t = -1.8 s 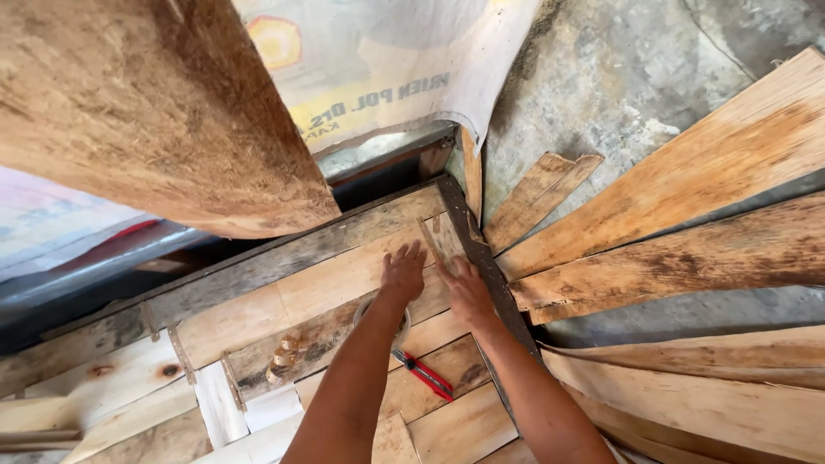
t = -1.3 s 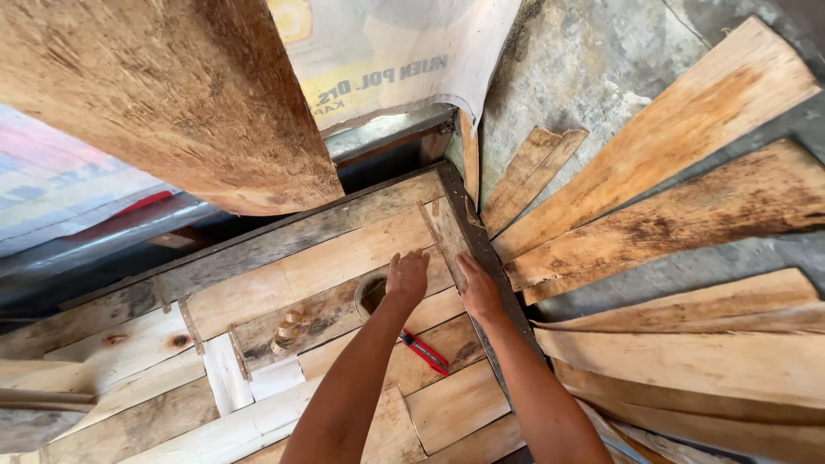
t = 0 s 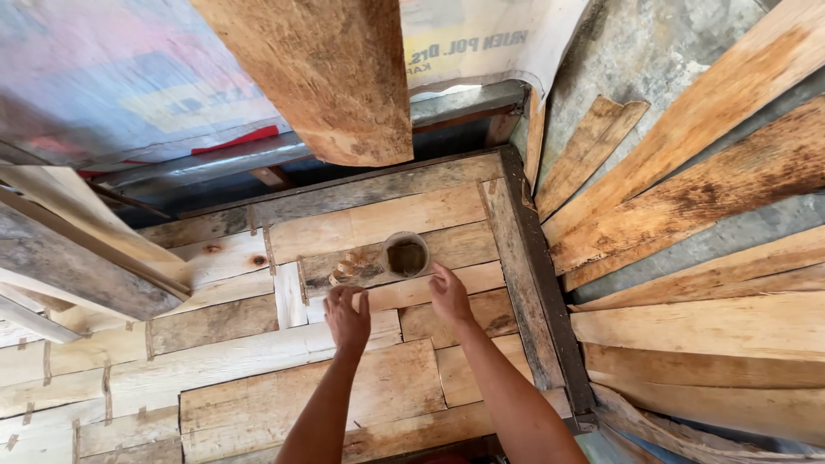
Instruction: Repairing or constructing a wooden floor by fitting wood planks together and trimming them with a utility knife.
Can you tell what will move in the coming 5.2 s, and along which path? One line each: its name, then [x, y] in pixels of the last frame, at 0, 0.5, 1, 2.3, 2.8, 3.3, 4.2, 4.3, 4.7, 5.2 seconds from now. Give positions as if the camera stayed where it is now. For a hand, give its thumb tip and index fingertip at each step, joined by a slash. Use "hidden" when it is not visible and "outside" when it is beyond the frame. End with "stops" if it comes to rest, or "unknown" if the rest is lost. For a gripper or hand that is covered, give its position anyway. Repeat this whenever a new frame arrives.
red utility knife: [436, 285] [440, 305] [399, 345] [403, 361] stops
curled bundle of brown paper tape: [347, 268] [346, 270] [345, 288] [385, 354] [390, 347] [387, 343] [385, 340] [384, 338] [382, 337] [361, 333]
left hand: [368, 293]/[363, 294] [341, 287]/[336, 277] [358, 307]/[354, 310] [393, 357]/[389, 358] [391, 351]/[387, 351] [386, 343]/[385, 343] [384, 343]/[382, 342] [382, 342]/[381, 340] [379, 339]/[378, 337] [366, 332]/[364, 323]
right hand: [429, 279]/[434, 262] [436, 312]/[445, 296] [390, 350]/[400, 330] [413, 336]/[410, 327] [400, 344]/[402, 342] [390, 340]/[392, 339] [389, 334]/[392, 338] [389, 333]/[391, 337] [387, 329]/[389, 336] [416, 313]/[406, 322]

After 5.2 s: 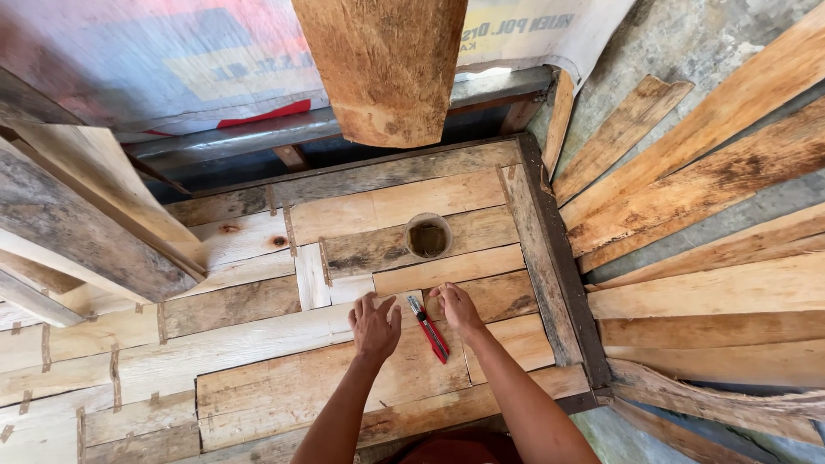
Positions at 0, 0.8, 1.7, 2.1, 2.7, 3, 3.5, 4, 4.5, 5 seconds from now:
curled bundle of brown paper tape: [392, 310] [360, 310] stops
strip of brown paper tape: [437, 291] [426, 300] [429, 295] [428, 297] [438, 244] [430, 236] [428, 240] [429, 238] [428, 235] [425, 244]
left hand: [398, 306]/[393, 298] [436, 308]/[429, 291] [425, 293]/[433, 300] [421, 281]/[430, 297] [414, 265]/[413, 267] [422, 248]/[419, 245] [422, 243]/[408, 240] [422, 247]/[411, 237] [421, 251]/[412, 237] [424, 260]/[412, 242]
right hand: [444, 289]/[433, 297] [434, 283]/[426, 285] [435, 292]/[421, 286] [436, 279]/[435, 280] [458, 223]/[459, 221] [443, 228]/[454, 219] [437, 244]/[447, 226] [428, 245]/[448, 232] [423, 246]/[451, 233] [425, 247]/[454, 236]

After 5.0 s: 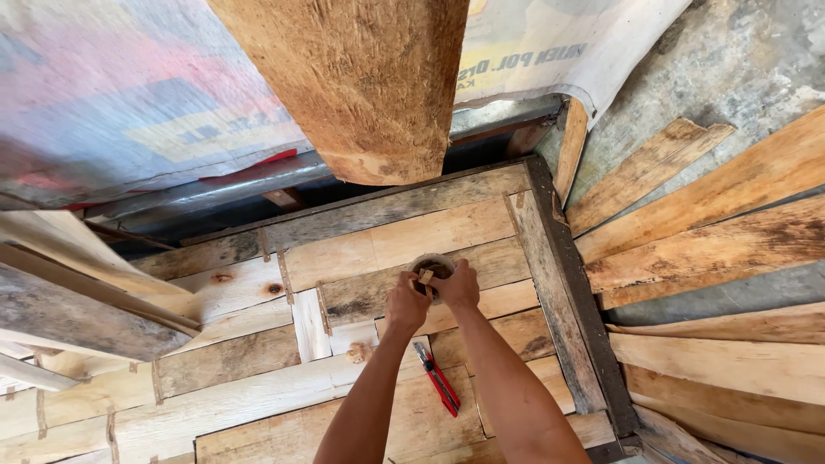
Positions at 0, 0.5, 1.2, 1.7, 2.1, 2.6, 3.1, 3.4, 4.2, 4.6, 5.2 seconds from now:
strip of brown paper tape: [425, 278] [429, 315] [429, 327] [435, 335] [454, 340] [528, 338] [557, 293] [556, 287] [557, 288] [556, 286] [563, 282]
left hand: [425, 296]/[412, 276] [430, 341]/[419, 320] [430, 364]/[429, 349] [435, 369]/[434, 355] [447, 374]/[446, 361] [514, 377]/[510, 369] [557, 338]/[552, 333] [553, 330]/[547, 324] [560, 331]/[551, 330] [533, 305]/[524, 282] [533, 292]/[525, 266]
right hand: [426, 281]/[456, 267] [426, 282]/[455, 272] [433, 274]/[451, 274] [438, 276]/[455, 271] [454, 278]/[462, 278] [521, 283]/[522, 284] [533, 253]/[539, 254] [528, 250]/[533, 248] [526, 253]/[534, 245] stops

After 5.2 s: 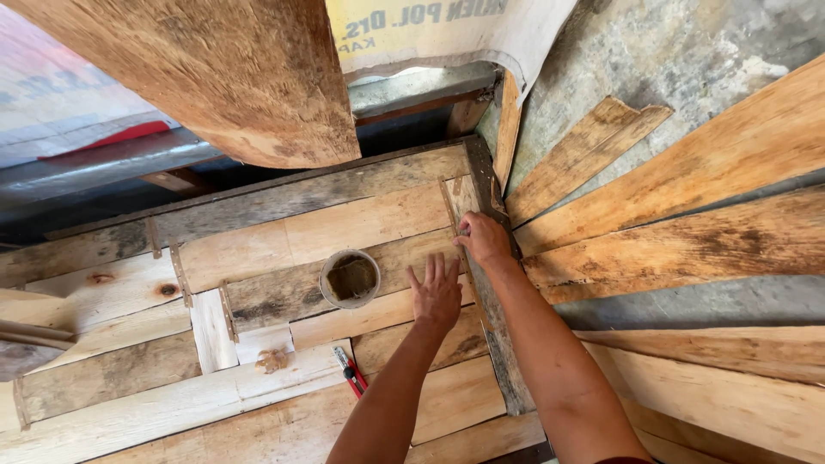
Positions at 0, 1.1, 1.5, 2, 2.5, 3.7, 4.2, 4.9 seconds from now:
left hand: [459, 284]/[452, 255] [450, 290]/[458, 257] [451, 289]/[458, 258] [455, 285]/[459, 259] [453, 283]/[458, 262] [452, 284]/[454, 259] [448, 283]/[455, 257] [438, 291]/[461, 255]
right hand: [453, 241]/[464, 227] [458, 240]/[476, 235] [460, 243]/[476, 237] [474, 243]/[476, 239] [483, 275]/[480, 264] [486, 274]/[461, 239] [486, 276]/[484, 255] [489, 336]/[495, 332]

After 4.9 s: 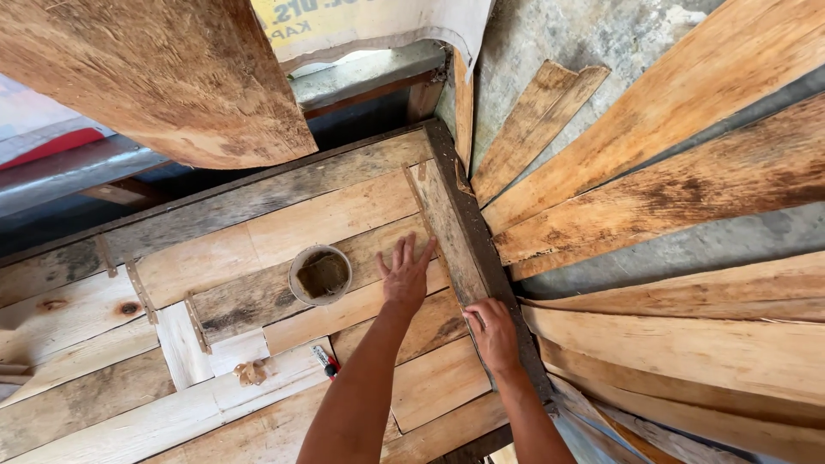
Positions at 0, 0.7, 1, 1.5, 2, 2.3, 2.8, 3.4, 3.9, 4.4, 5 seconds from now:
right hand: [466, 313]/[470, 308] [467, 326]/[467, 319] [465, 326]/[466, 319] [462, 326]/[463, 320] [460, 289]/[457, 266] [453, 289]/[454, 263] [461, 284]/[448, 254] [465, 287]/[458, 253] [473, 320]/[465, 304] [468, 320]/[473, 319] [469, 323]/[473, 322]

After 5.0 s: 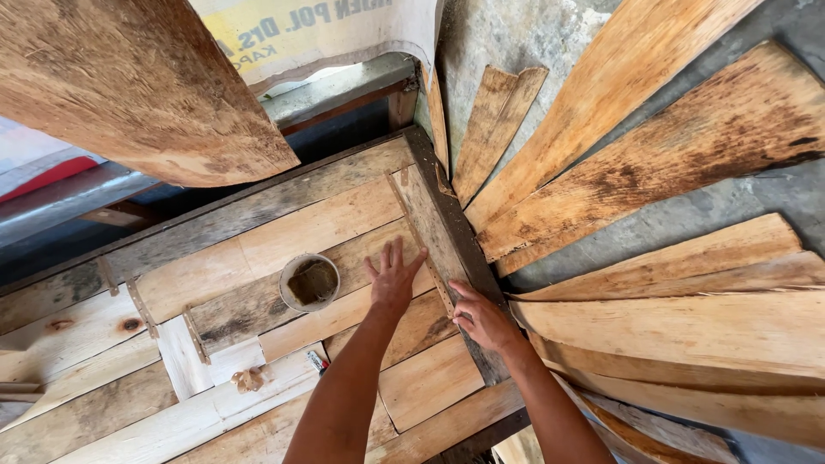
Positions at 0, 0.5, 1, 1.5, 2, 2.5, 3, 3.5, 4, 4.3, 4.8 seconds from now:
left hand: [397, 283]/[425, 248] [386, 282]/[429, 255] [388, 285]/[432, 265] [392, 290]/[435, 279] [409, 297]/[431, 295] [400, 292]/[421, 276] [407, 289]/[423, 268] [406, 292]/[430, 259] stops
right hand: [456, 320]/[460, 319] [455, 320]/[458, 318] [454, 321]/[457, 318] [453, 321]/[457, 318] [459, 301]/[450, 293] [431, 276]/[447, 268] [437, 272]/[452, 262] [439, 282]/[454, 270] [444, 273]/[453, 261] [430, 252]/[443, 243] [420, 244]/[440, 229]

